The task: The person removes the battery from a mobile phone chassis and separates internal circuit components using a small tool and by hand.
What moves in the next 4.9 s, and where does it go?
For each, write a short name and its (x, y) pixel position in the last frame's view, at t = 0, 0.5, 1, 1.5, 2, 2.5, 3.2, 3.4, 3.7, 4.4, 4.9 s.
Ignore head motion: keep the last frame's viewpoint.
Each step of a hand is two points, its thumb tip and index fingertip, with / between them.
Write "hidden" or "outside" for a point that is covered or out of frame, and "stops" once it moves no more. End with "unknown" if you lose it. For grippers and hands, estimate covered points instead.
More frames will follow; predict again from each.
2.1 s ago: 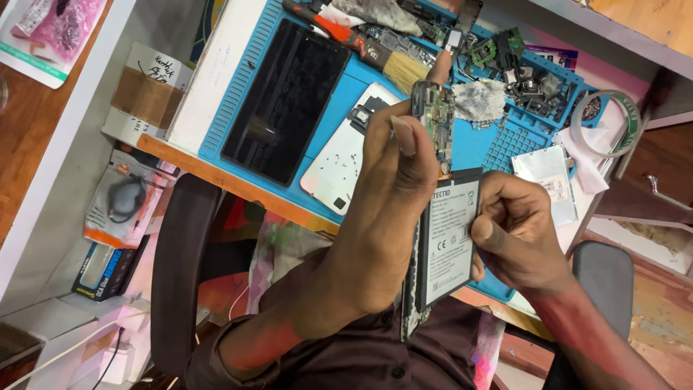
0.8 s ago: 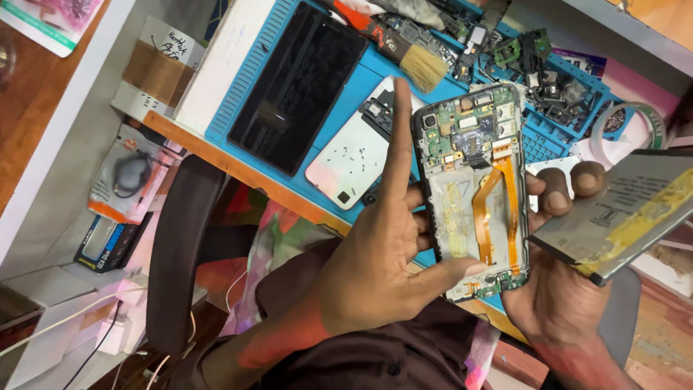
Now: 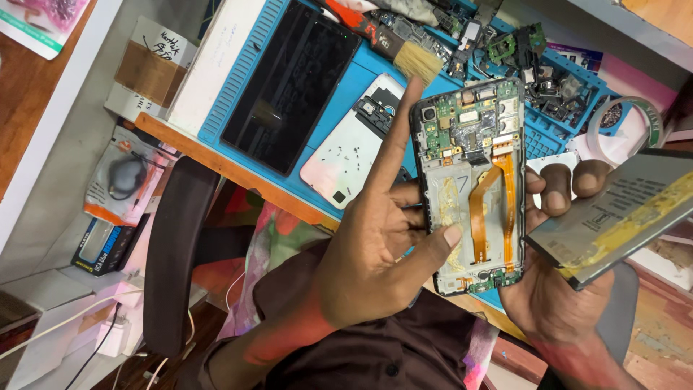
open phone chassis with circuit board: (471, 188) (463, 187) (438, 183) (425, 176) (417, 170) (438, 177) (436, 177) (432, 175) (428, 175) (421, 175) (421, 176)
Tecno phone battery: (617, 214) (607, 206) (512, 189) (458, 202) (459, 203) (459, 211) (461, 211) (471, 204) (472, 210) (459, 214) (474, 206)
left hand: (457, 229)/(398, 99) (452, 196)/(399, 88) (438, 181)/(401, 99) (368, 155)/(396, 105) (371, 152)/(392, 101) (395, 156)/(416, 106) (395, 159)/(412, 101) (389, 158)/(409, 98) (393, 161)/(408, 101) (390, 161)/(406, 110) (391, 163)/(399, 111)
right hand: (593, 235)/(576, 219) (580, 234)/(565, 203) (548, 201)/(532, 186) (494, 194)/(491, 187) (496, 197)/(493, 195) (495, 202)/(498, 194) (499, 198)/(500, 199) (507, 195)/(507, 192) (503, 200)/(511, 203) (490, 197)/(497, 200) (508, 192)/(510, 197)

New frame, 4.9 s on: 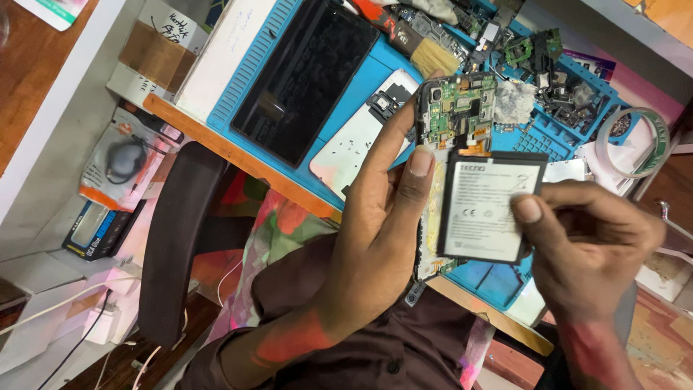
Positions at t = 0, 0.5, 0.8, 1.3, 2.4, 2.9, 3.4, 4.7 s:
open phone chassis with circuit board: (447, 175) (449, 178) (468, 183) (484, 164) (474, 158) (464, 162) (442, 163) (432, 200)
Tecno phone battery: (491, 209) (580, 227) (622, 253) (584, 249) (548, 253) (539, 253) (566, 242) (495, 232)
left hand: (421, 160)/(425, 108) (427, 151)/(400, 68) (547, 244)/(476, 106) (639, 292)/(494, 94) (588, 261)/(482, 82) (567, 244)/(483, 89) (542, 263)/(437, 104) (412, 145)/(463, 130)
right hand: (527, 197)/(528, 203) (575, 209)/(549, 214) (576, 207)/(554, 218) (586, 232)/(516, 234) (568, 218)/(508, 238) (538, 203)/(498, 237) (549, 259)/(514, 225) (467, 250)/(470, 244)

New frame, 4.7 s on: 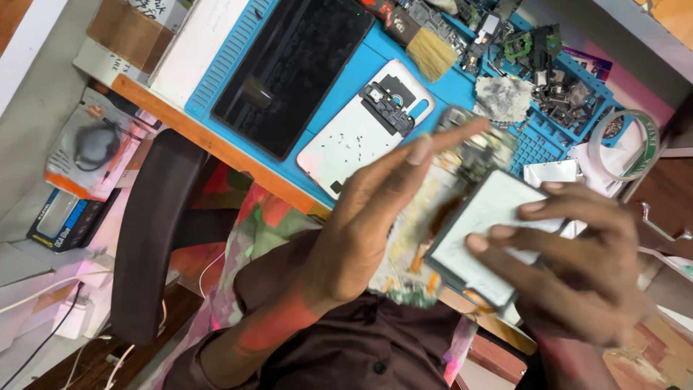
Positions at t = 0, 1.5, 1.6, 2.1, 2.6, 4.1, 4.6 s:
open phone chassis with circuit board: (435, 204) (421, 193) (427, 181) (447, 179) (464, 188) (407, 175) (411, 174)
Tecno phone battery: (498, 238) (519, 247) (482, 222) (467, 223) (469, 227) (510, 218) (566, 200)
left hand: (419, 144)/(471, 128) (401, 148)/(441, 98) (395, 153)/(439, 84) (403, 157)/(452, 101) (437, 172)/(471, 109) (372, 153)/(395, 88) (372, 154)/(405, 84)
right hand: (466, 255)/(471, 250) (492, 239)/(489, 225) (485, 240)/(485, 223) (464, 237)/(469, 229) (463, 238)/(466, 228) (581, 193)/(498, 163) (576, 217)/(522, 131)

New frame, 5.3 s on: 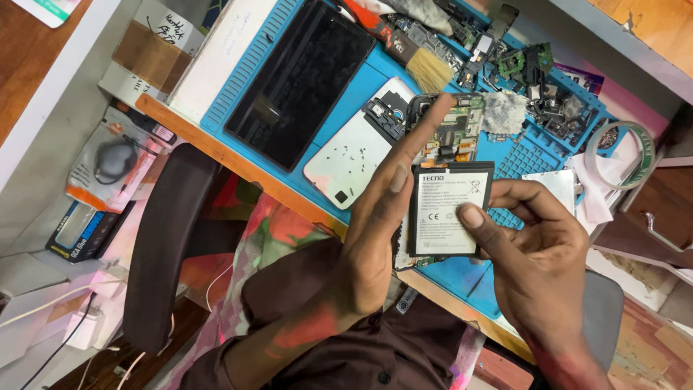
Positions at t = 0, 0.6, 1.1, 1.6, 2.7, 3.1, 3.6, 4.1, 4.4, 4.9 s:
open phone chassis with circuit board: (442, 173) (440, 181) (447, 190) (442, 188) (433, 218) (428, 237) (414, 192) (419, 194) (428, 202) (440, 211)
Tecno phone battery: (449, 210) (444, 211) (444, 216) (437, 217) (431, 243) (424, 260) (479, 228) (439, 238) (431, 235) (432, 234)
left hand: (395, 170)/(434, 114) (406, 181)/(435, 118) (441, 202)/(437, 123) (434, 194)/(409, 99) (416, 179)/(440, 140) (427, 191)/(436, 131) (414, 180)/(410, 110) (430, 153)/(411, 96) (430, 166)/(425, 117) (423, 179)/(440, 132)
right hand: (471, 214)/(482, 191) (465, 217)/(480, 203) (462, 223)/(479, 191) (463, 226)/(486, 166) (439, 237)/(469, 185) (432, 248)/(459, 198) (499, 206)/(497, 180) (443, 239)/(466, 166) (440, 235)/(471, 178) (452, 224)/(479, 213)

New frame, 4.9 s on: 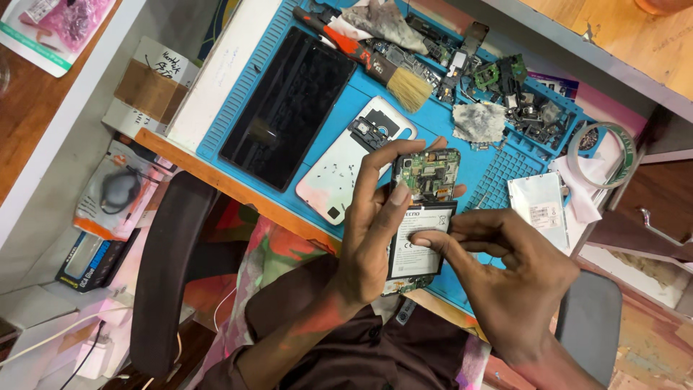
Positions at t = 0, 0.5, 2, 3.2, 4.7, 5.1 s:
open phone chassis with circuit board: (420, 220) (415, 220) (423, 201) (421, 201) (421, 204) (430, 198)
Tecno phone battery: (419, 242) (417, 240) (422, 225) (420, 224) (420, 227) (427, 222)
left hand: (399, 191)/(415, 146) (432, 211)/(416, 143) (400, 176)/(399, 94) (406, 174)/(408, 102) (403, 183)/(385, 100) (403, 178)/(390, 100)
right hand: (437, 231)/(461, 218) (453, 238)/(456, 224) (443, 244)/(437, 239) (443, 241)/(431, 212) (437, 238)/(432, 218) (450, 234)/(437, 216)

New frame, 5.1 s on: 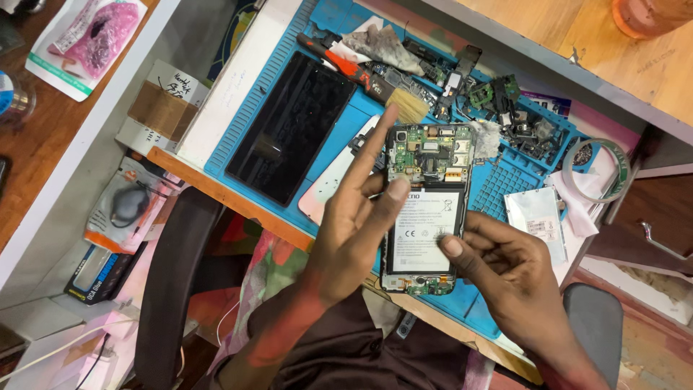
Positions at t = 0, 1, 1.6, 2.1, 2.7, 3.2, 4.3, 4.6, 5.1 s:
open phone chassis with circuit board: (427, 208) (507, 222) (502, 219) (495, 220) (494, 222) (473, 237) (479, 234) stops
Tecno phone battery: (424, 231) hidden hidden hidden hidden (464, 258) (470, 257) (467, 257) (468, 252)
left hand: (399, 189)/(387, 116) (479, 260)/(486, 191) (476, 268)/(479, 193) (484, 272)/(476, 190) (480, 265)/(471, 197) (463, 222)/(461, 175) (462, 223)/(462, 179) (459, 223)/(457, 177) (460, 227)/(442, 170)
right hand: (447, 242)/(435, 225) (506, 244)/(526, 170) (496, 237)/(521, 166) (496, 231)/(528, 156) (492, 232)/(517, 180) (476, 216)/(514, 158) (484, 230)/(542, 164) (482, 231)/(535, 164) (491, 219)/(530, 154)

